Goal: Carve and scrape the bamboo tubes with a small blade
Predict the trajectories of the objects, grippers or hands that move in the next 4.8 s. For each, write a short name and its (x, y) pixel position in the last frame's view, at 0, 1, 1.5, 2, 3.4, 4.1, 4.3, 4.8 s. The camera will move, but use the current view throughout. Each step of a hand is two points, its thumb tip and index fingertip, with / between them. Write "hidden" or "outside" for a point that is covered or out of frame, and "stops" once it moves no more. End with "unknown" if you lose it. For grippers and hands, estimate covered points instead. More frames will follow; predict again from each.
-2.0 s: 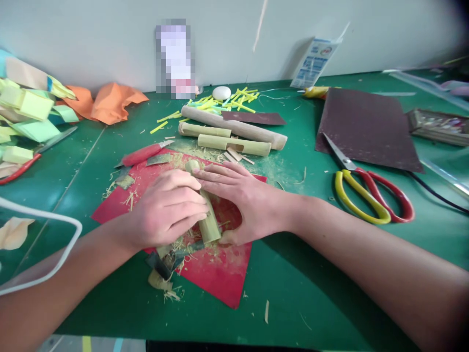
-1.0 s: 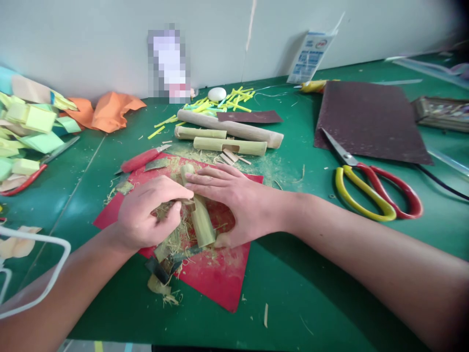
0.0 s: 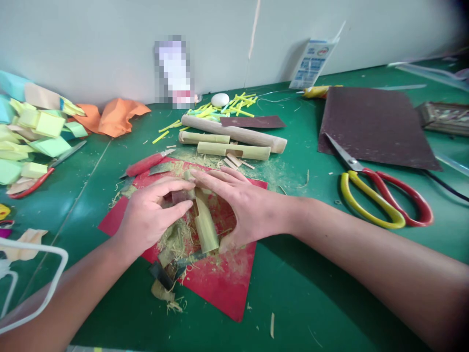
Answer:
left hand: (192, 200)/(195, 186) (192, 202)/(195, 198) (193, 204)/(195, 201) (195, 204)/(195, 201) (185, 200)/(195, 189) (189, 195)/(185, 185) (187, 198)/(191, 190) (181, 202)/(192, 197)

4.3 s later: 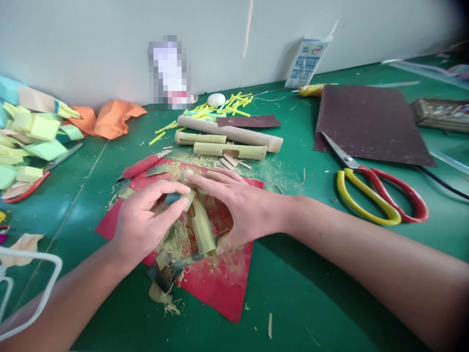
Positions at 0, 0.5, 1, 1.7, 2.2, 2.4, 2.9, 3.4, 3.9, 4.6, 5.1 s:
left hand: (183, 200)/(186, 191) (176, 204)/(187, 198) (184, 228)/(203, 229) (188, 228)/(202, 233) (191, 231)/(203, 234) (193, 234)/(203, 237) (190, 227)/(201, 231) (194, 235)/(204, 238) (195, 238)/(208, 242) (193, 236)/(205, 242) (191, 233)/(204, 237)

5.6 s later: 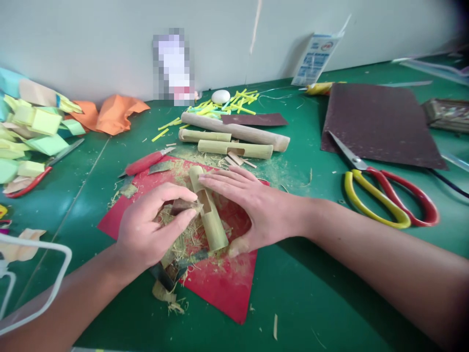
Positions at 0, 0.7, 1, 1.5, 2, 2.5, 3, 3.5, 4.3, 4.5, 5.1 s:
notched green bamboo tube: (208, 211) (200, 213) (199, 214) (199, 214) (204, 209) stops
small folded sandpaper piece: (186, 207) (182, 208) (184, 214) (184, 217) (192, 222) (192, 223) (191, 223) (193, 228) (190, 214) (186, 216) (184, 210)
left hand: (192, 209)/(194, 198) (196, 207)/(193, 202) (198, 212)/(192, 207) (198, 221)/(195, 211) (200, 223)/(202, 211) (198, 225)/(201, 210) (198, 224)/(200, 212) (198, 225)/(201, 217) (198, 219)/(199, 210) (197, 223)/(196, 206) (193, 213)/(196, 208)
right hand: (230, 256)/(198, 181) (210, 262)/(188, 188) (204, 260)/(184, 189) (206, 262)/(186, 190) (214, 256)/(187, 188) stops

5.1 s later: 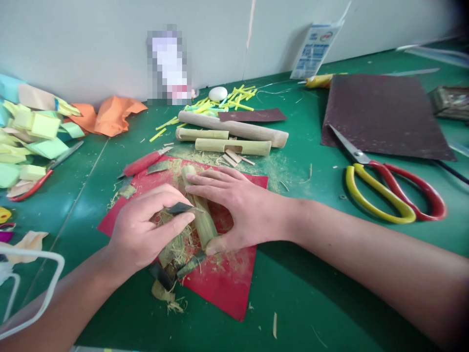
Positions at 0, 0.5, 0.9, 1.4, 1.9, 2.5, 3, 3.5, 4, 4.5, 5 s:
small folded sandpaper piece: (181, 209) (188, 217) (187, 218) (187, 215) (187, 216) (185, 209) (183, 208) (182, 204) (192, 215) hidden hidden
left hand: (189, 212)/(193, 207) (193, 222)/(194, 212) (192, 220)/(196, 214) (191, 218)/(198, 215) (193, 217)/(197, 213) (189, 215)/(195, 213) (187, 212)/(188, 201) (187, 208)/(187, 193) (190, 217)/(191, 218) (190, 217)/(198, 217) (190, 217)/(199, 217)

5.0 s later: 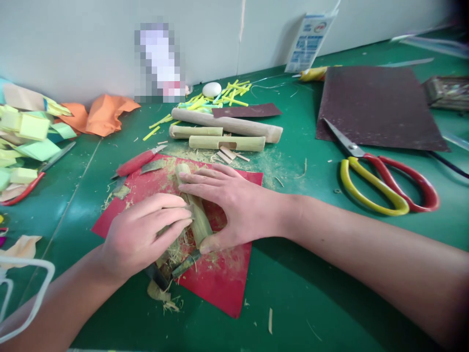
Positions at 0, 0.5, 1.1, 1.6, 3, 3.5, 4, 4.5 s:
left hand: (184, 216)/(193, 216) (185, 216)/(193, 218) (183, 211)/(191, 213) (185, 216)/(195, 216) (189, 230)/(198, 230) (191, 234)/(201, 234) (190, 232)/(200, 231) (188, 228)/(196, 229)

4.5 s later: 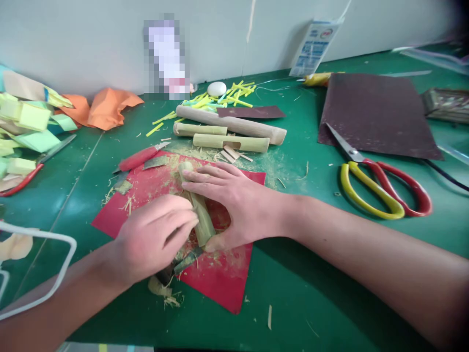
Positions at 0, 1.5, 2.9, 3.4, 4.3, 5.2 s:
small folded sandpaper piece: hidden (184, 214) (187, 222) (197, 232) (192, 225) (190, 220)
left hand: (190, 225)/(199, 226) (195, 212)/(200, 211) (189, 214)/(198, 215) (189, 226)/(203, 222) (186, 222)/(199, 214) (187, 221)/(198, 218)

